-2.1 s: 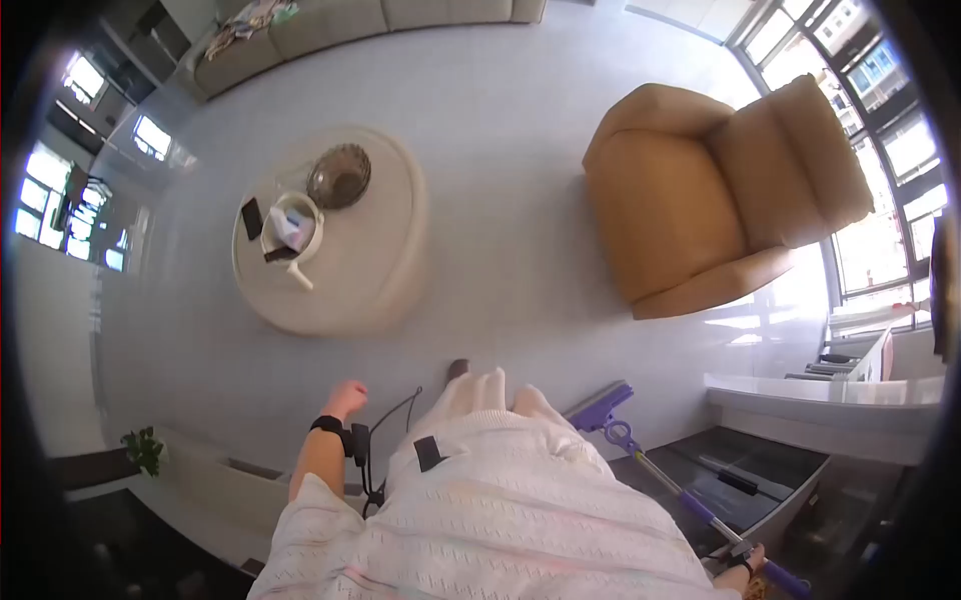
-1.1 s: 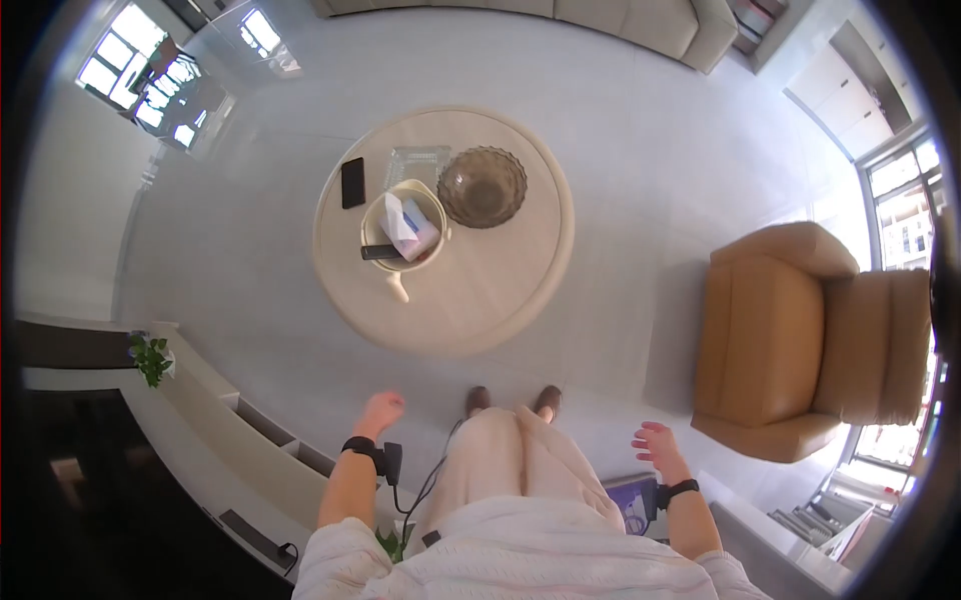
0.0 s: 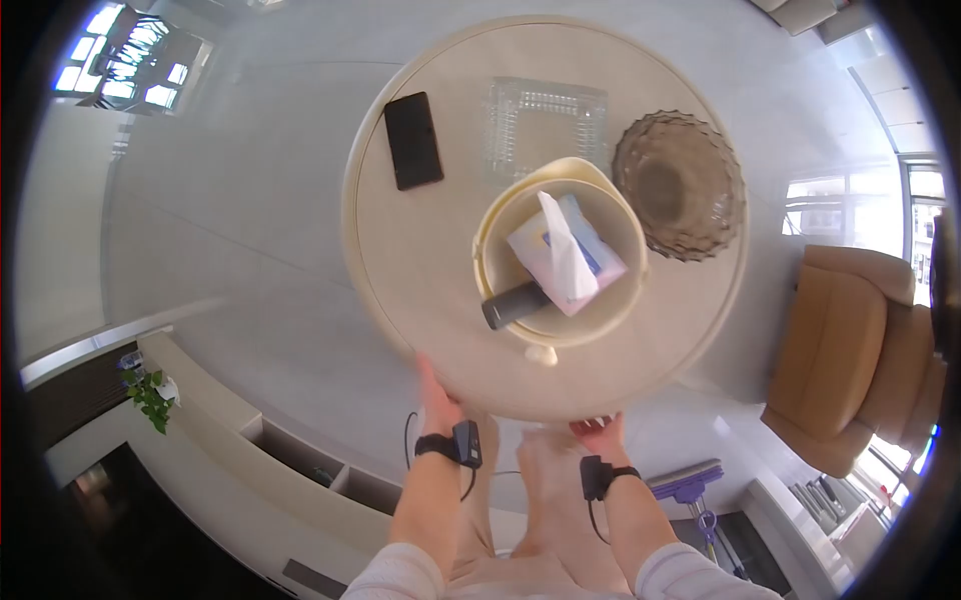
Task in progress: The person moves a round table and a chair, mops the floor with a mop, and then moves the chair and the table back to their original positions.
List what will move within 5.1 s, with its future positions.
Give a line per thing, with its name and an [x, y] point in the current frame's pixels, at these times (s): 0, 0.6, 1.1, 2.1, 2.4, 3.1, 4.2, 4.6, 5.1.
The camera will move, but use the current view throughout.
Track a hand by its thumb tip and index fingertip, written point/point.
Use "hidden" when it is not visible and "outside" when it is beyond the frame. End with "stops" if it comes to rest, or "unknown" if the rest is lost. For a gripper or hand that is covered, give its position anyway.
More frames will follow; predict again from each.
round beige coffee table: [544, 219] [504, 232] [536, 161] [538, 111] [535, 121] [530, 94] [567, 8] stops
left hand: [422, 360]/[442, 354] [393, 342]/[421, 327] [418, 214]/[436, 214] [406, 191]/[432, 202] [405, 189]/[427, 189] [418, 123]/[433, 127] outside/[467, 20] outside/[464, 14] outside/[462, 10]
right hand: [618, 408]/[596, 408] [625, 385]/[606, 380] [635, 276]/[617, 269] [601, 260]/[582, 256] [589, 271]/[575, 268] [595, 230]/[582, 229] [693, 76]/[679, 95] [721, 58]/[713, 81] [721, 49]/[710, 66]

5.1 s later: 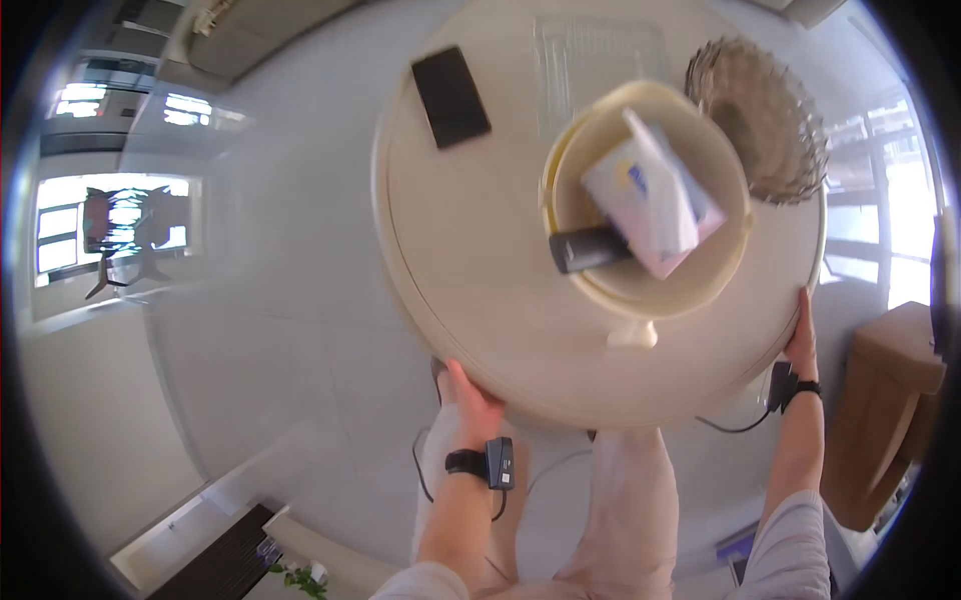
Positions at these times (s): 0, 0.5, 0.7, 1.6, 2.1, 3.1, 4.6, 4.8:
round beige coffee table: [601, 202] [566, 258] [569, 259] [565, 275] [570, 293] [558, 275] [584, 144] [568, 129]
left hand: [449, 360]/[477, 342] [402, 350]/[430, 337] [433, 361]/[453, 353] [462, 377]/[483, 374] [461, 382]/[487, 376] [407, 368]/[431, 363] [487, 333]/[479, 342] [567, 364]/[538, 364]
right hand: [806, 290]/[786, 288] [776, 335]/[757, 332] [774, 334]/[755, 332] unknown

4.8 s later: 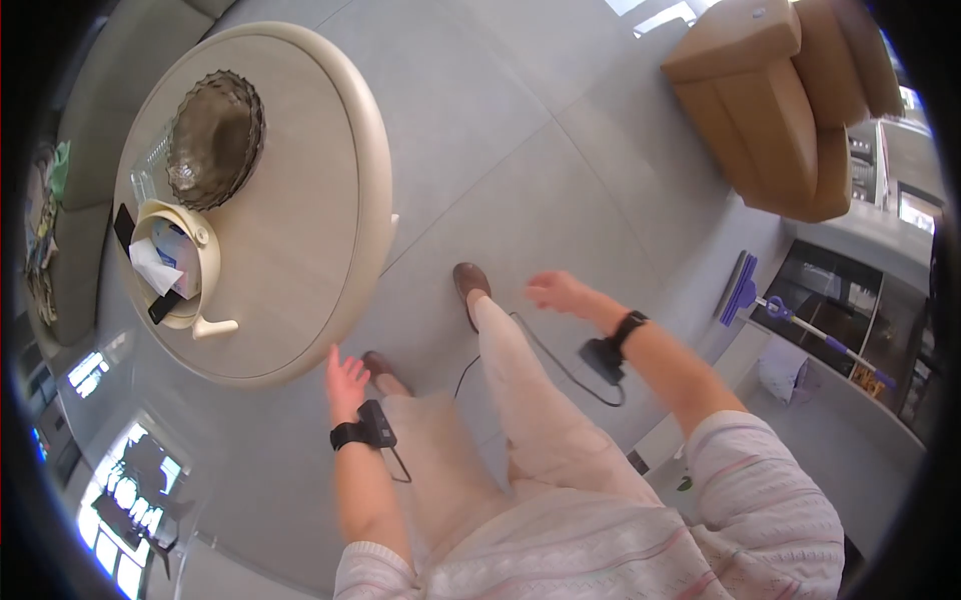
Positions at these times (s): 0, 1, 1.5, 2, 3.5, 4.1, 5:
round beige coffee table: [255, 207] [255, 207] [255, 207] [255, 207] [255, 207] [300, 265] [264, 223]
left hand: [327, 349]/[334, 354] [343, 546]/[339, 535] [442, 571]/[431, 561] [458, 570]/[448, 562] [359, 517]/[358, 510] [237, 383]/[247, 371] [274, 399]/[283, 394]
right hand: [528, 294]/[530, 290] [794, 540]/[789, 525] unknown

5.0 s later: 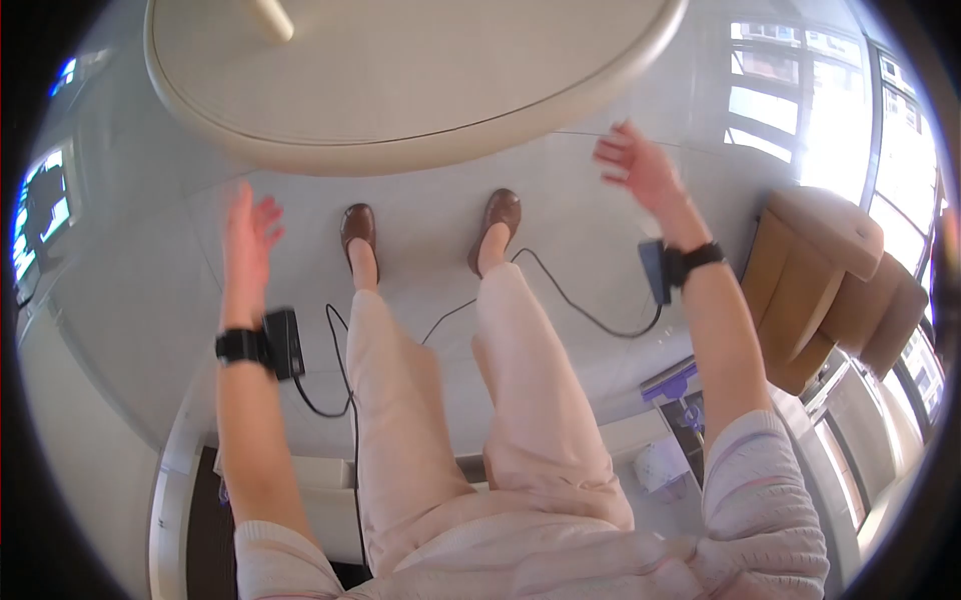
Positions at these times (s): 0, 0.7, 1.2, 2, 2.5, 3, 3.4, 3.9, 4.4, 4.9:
purple sponge mop: [691, 412] [691, 412] [691, 412] [691, 412] [703, 464] [730, 441] [753, 418] [719, 304] [695, 286] [721, 285]
left hand: [249, 190]/[256, 190] [401, 425]/[387, 401] [482, 476]/[467, 460] [680, 444]/[676, 431] [645, 477]/[638, 470] [679, 458]/[677, 448] [674, 467]/[670, 456] [774, 440]/[788, 432] [784, 376]/[783, 375] [794, 374]/[793, 372]
right hand: [634, 125]/[613, 133] [598, 508]/[593, 500] [612, 530]/[607, 525] [706, 527]/[707, 525] [722, 513]/[725, 509] [759, 502]/[763, 499] [784, 509]/[788, 508] [801, 464]/[806, 461] [834, 419]/[837, 411] [849, 413]/[852, 407]

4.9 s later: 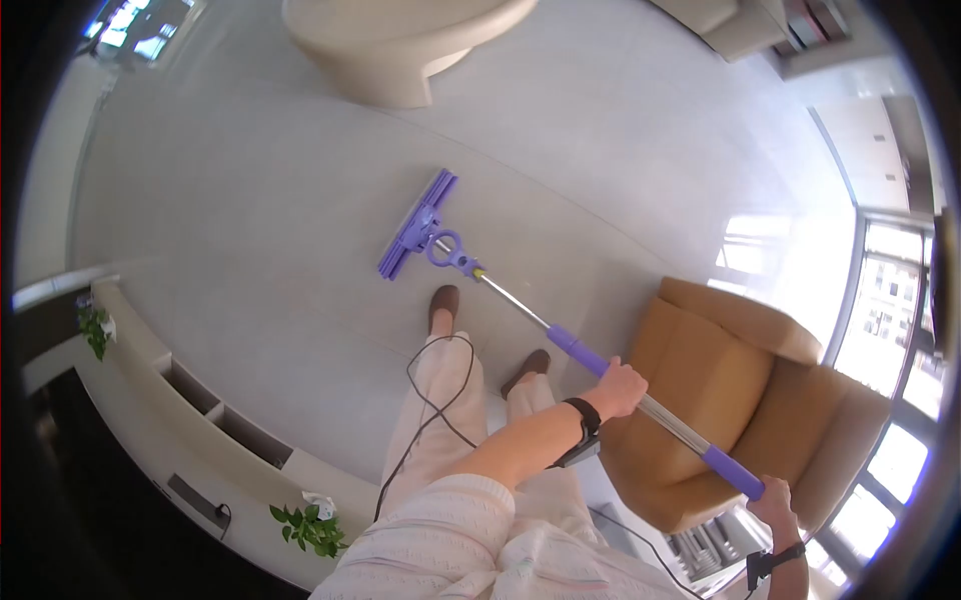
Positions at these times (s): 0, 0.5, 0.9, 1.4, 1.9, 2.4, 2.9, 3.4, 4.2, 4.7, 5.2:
purple sponge mop: [577, 351] [378, 202] [356, 190] [428, 260] [396, 256] [552, 349] [552, 320] [282, 227] [555, 285] [565, 216] [608, 334]
left hand: [627, 398]/[626, 396] [415, 220]/[410, 219] [387, 216]/[387, 204] [462, 311]/[464, 305] [435, 311]/[435, 304] [593, 421]/[591, 413] [606, 379]/[605, 372] [327, 277]/[312, 242] [613, 339]/[620, 325] [594, 281]/[598, 275] [654, 383]/[656, 376]
right hand: [750, 497]/[756, 490] [575, 334]/[577, 316] [517, 328]/[518, 305] [591, 461]/[592, 439] [544, 466]/[547, 444] [667, 555]/[670, 540] [739, 499]/[738, 485] [403, 338]/[405, 318] [744, 480]/[744, 457] [641, 456]/[645, 440] [745, 522]/[748, 501]

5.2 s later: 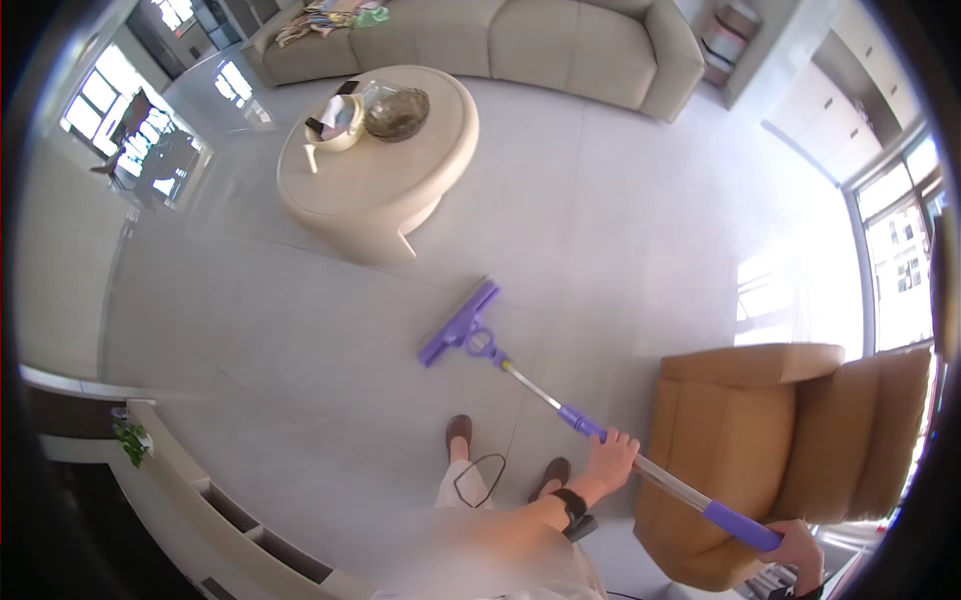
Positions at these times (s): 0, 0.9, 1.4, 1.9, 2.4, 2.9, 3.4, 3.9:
purple sponge mop: [584, 424] [264, 410] [445, 478] [391, 479] [230, 430] [334, 478] [560, 537] outside
left hand: [625, 456]/[626, 449] [305, 439]/[301, 419] [527, 496]/[523, 494] [466, 497]/[465, 493] [276, 443]/[275, 438] [398, 498]/[399, 496] [574, 586]/[578, 580] outside
right hand: [759, 557]/[761, 536] [370, 453]/[368, 443] [661, 532]/[655, 511] [583, 551]/[583, 529] [293, 493]/[299, 479] [472, 599]/[474, 571] outside unknown

